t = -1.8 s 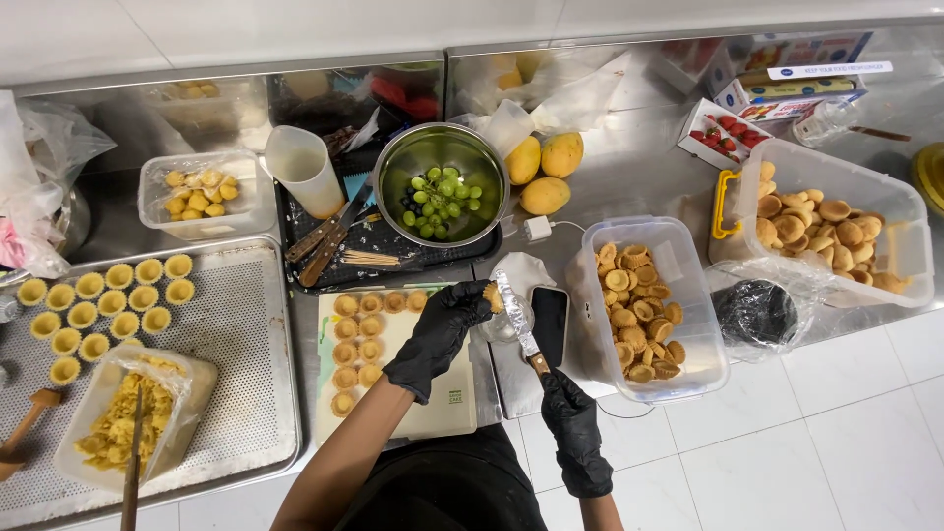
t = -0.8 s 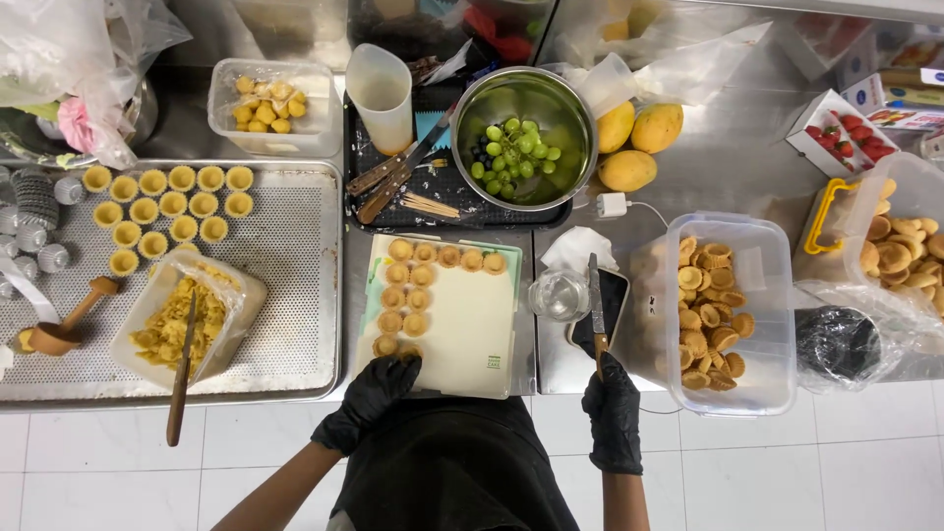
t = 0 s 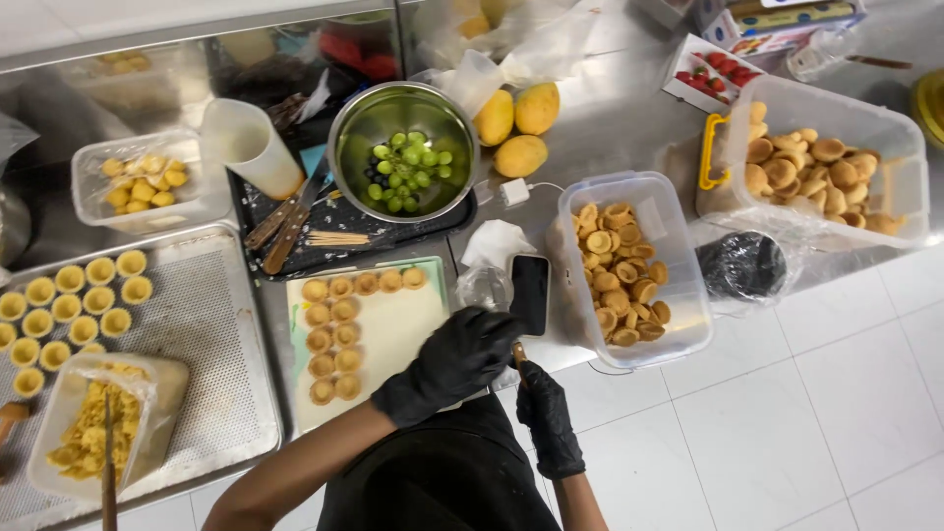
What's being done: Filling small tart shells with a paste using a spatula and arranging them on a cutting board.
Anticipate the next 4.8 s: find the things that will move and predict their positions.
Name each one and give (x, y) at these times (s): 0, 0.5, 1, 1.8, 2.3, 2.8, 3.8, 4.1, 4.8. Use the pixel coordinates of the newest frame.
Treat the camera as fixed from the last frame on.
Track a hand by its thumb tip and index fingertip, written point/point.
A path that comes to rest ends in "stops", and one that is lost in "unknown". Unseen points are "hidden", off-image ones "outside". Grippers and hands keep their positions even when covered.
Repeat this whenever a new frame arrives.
wooden-handled metal spatula: (518, 351) (523, 332) (528, 312) (517, 325) (534, 311) (532, 306) (508, 334) (513, 341) (513, 349)
small baked tart shell: hidden hidden (497, 262) (477, 278) (484, 293) (379, 312) (392, 301) stops
left hand: (503, 355)/(518, 322) (615, 311)/(612, 298) (493, 285)/(491, 276) (465, 281)/(472, 282) (468, 299)/(475, 296) (384, 338)/(387, 320) (602, 226)/(600, 220) (601, 212)/(600, 208) (575, 253)/(574, 253)
right hand: (526, 372)/(511, 371) (520, 380)/(520, 380) (535, 378)/(520, 354) (553, 369)/(539, 358) (557, 352)/(543, 362) (555, 349)/(544, 357) (532, 370)/(516, 362) (538, 373)/(526, 367) (541, 376)/(529, 370)

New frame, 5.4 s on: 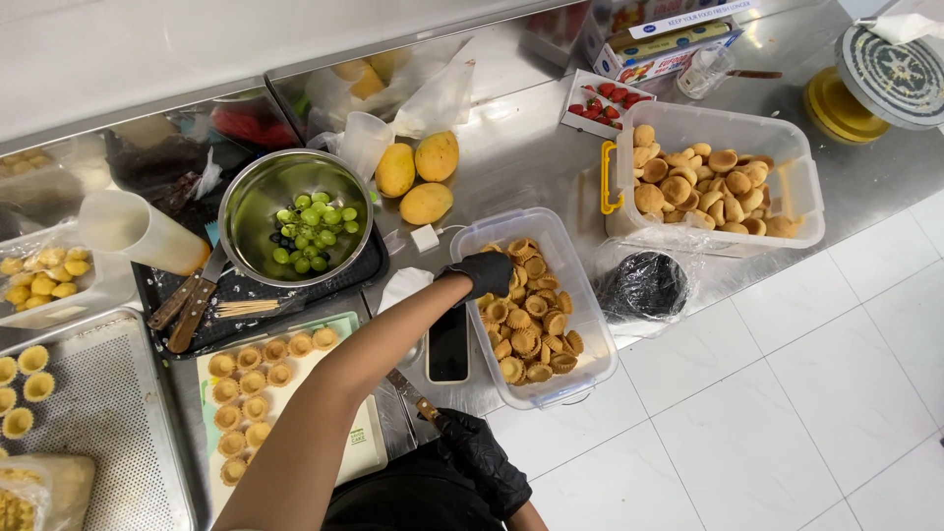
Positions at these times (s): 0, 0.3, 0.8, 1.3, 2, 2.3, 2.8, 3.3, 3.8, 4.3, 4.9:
wooden-handled metal spatula: (415, 398) (414, 398) (410, 394) (415, 388) (423, 354) (412, 362) (420, 359) (408, 361) (433, 365) (438, 354) (428, 359)
small baked tart shell: hidden hidden hidden hidden (344, 324) (344, 324) (355, 330) (358, 343) (370, 333) (379, 356) (381, 355)
small baked tart shell: hidden hidden hidden hidden (344, 348) (342, 350) (355, 363) (357, 370) (364, 372) (375, 387) (378, 387)
left hand: (507, 289)/(505, 282) (506, 264)/(503, 266) (482, 278)/(483, 270) (495, 267)/(498, 263) (344, 328)/(352, 313) (336, 331)/(349, 322) (353, 340)/(367, 332) (360, 344)/(374, 339) (370, 349)/(378, 338) (380, 360)/(392, 354) (388, 360)/(400, 352)
right hand: (443, 427)/(432, 420) (439, 426)/(427, 419) (432, 425)/(422, 416) (433, 419)/(420, 407) (456, 400)/(443, 390) (444, 419)/(436, 396) (437, 426)/(443, 391) (433, 426)/(433, 398) (453, 414)/(458, 387) (462, 410)/(459, 396) (459, 409)/(453, 396)

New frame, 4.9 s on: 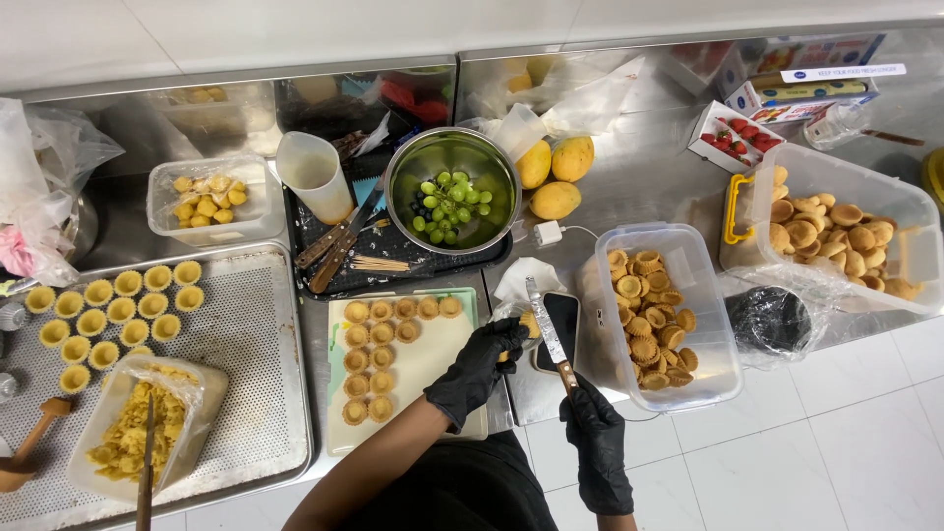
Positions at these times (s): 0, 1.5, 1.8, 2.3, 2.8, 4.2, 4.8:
wooden-handled metal spatula: (550, 339) (553, 339) (559, 336) (538, 346) (513, 353) (576, 335) (555, 373)
small baked tart shell: (529, 324) (401, 351) stops
small baked tart shell: (503, 355) hidden (428, 344) (488, 307) (481, 320) (403, 378) hidden
left hand: (520, 332)/(526, 327) (394, 382)/(402, 357) (437, 359)/(445, 331) (478, 315)/(490, 308) (474, 332)/(483, 321) (394, 405)/(405, 378) (452, 368)/(443, 347)
right hand: (579, 392)/(568, 379) (575, 386)/(562, 386) (583, 389)/(554, 371) (575, 394)/(544, 381) (553, 401)/(542, 387) (598, 390)/(580, 395) (573, 408)/(551, 396)

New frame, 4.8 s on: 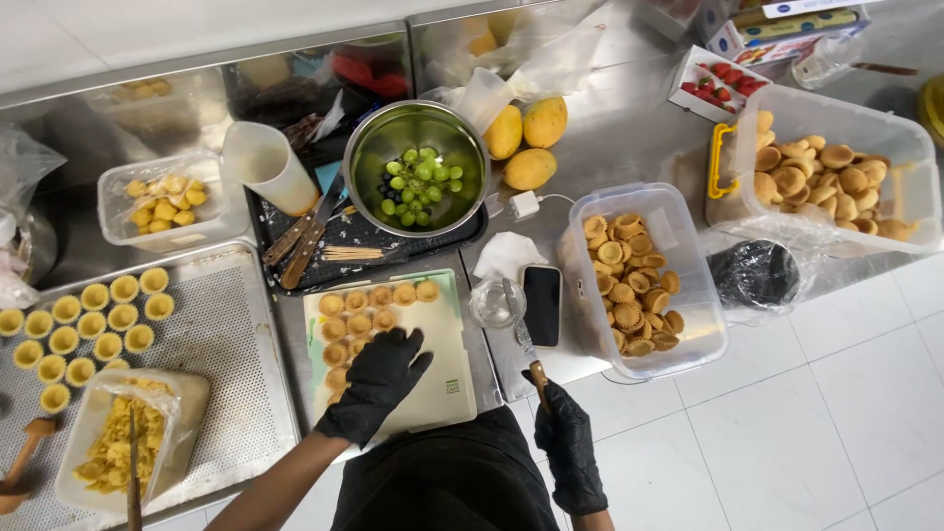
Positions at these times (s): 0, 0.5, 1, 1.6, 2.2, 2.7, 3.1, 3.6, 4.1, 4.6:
wooden-handled metal spatula: (531, 354) (523, 381) (522, 380) (520, 384) (523, 386) (518, 381) (533, 371) (534, 324) (486, 314) (493, 329)
small baked tart shell: hidden hidden hidden hidden hidden hidden hidden (489, 262) (438, 275) (447, 270)
small baked tart shell: hidden hidden hidden hidden hidden hidden hidden (462, 297) (417, 314) (423, 312)
left hand: (428, 358)/(418, 337) (608, 219)/(610, 214) (619, 229)/(650, 213) (609, 227)/(612, 220) (586, 235)/(589, 223) (556, 248)/(555, 243) (631, 251)/(619, 250) (469, 272)/(475, 269) (413, 286)/(420, 277) (420, 284)/(426, 278)
right hand: (551, 389)/(529, 378) (542, 413)/(528, 401) (543, 406)/(530, 399) (540, 412)/(528, 404) (544, 414)/(530, 407) (539, 405)/(523, 399) (544, 410)/(535, 395) (543, 377)/(550, 342) (522, 382)/(519, 356) (544, 381)/(531, 357)

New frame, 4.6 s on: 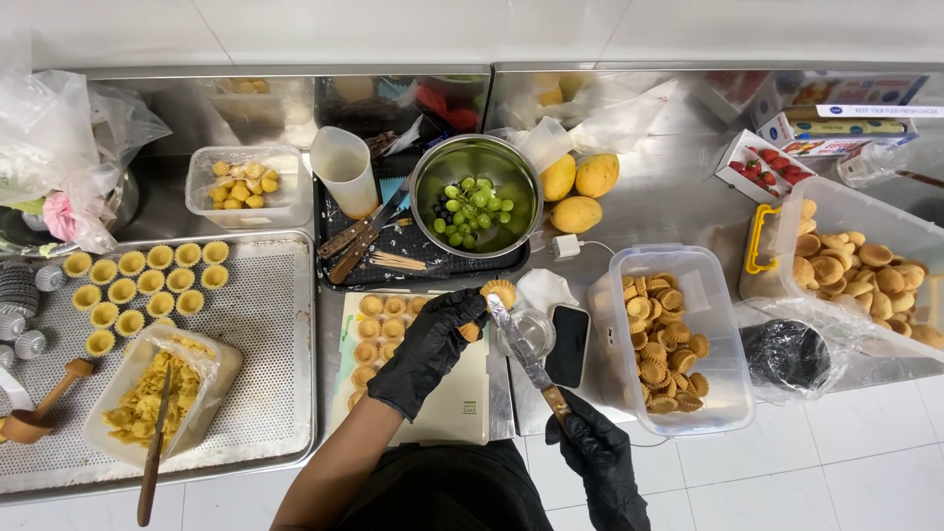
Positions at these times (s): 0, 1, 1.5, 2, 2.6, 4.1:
wooden-handled metal spatula: (531, 360) (541, 361) (538, 371) (545, 366) (546, 375) (556, 391)
small baked tart shell: (499, 295) (402, 410) (395, 405) (404, 407) hidden hidden
small baked tart shell: (469, 330) hidden hidden hidden hidden (529, 342)
left hand: (472, 303)/(477, 299) (399, 448)/(401, 421) (401, 446)/(398, 408) (399, 434)/(405, 411) (458, 379)/(470, 374) (521, 349)/(525, 334)
right hand: (574, 419)/(563, 394) (577, 407)/(562, 402) (576, 411)/(562, 403) (564, 383)/(560, 373) (580, 401)/(567, 403) (580, 442)/(572, 427)

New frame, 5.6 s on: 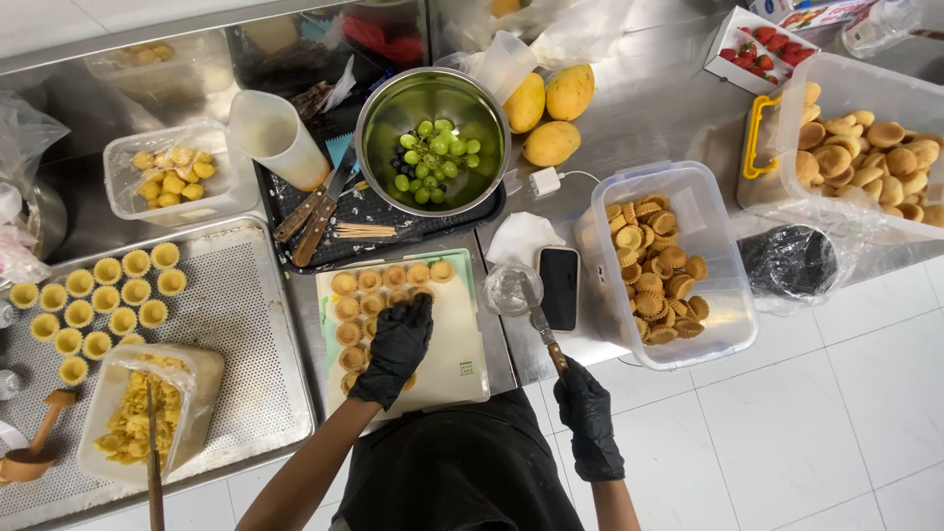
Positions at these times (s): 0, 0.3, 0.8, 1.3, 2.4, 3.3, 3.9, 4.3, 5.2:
wooden-handled metal spatula: (543, 327) (531, 333) (549, 345) (555, 346) (571, 312) (554, 319) (557, 315) (550, 319) (536, 323)
small baked tart shell: hidden hidden hidden hidden (504, 214) (522, 260) (473, 318) (447, 291) hidden
left hand: (426, 325)/(427, 299) (476, 275)/(481, 247) (624, 207)/(622, 206) (619, 228)/(620, 205) (489, 222)/(493, 198) (500, 266)/(500, 247) (463, 348)/(481, 329) (442, 319)/(456, 307) (476, 278)/(478, 252)
right hand: (569, 369)/(558, 360) (558, 374)/(546, 364) (577, 387)/(561, 378) (585, 384)/(567, 375) (598, 364)/(568, 353) (569, 366)/(567, 351) (581, 362)/(558, 356) (575, 361)/(551, 356) (564, 366)/(545, 366)

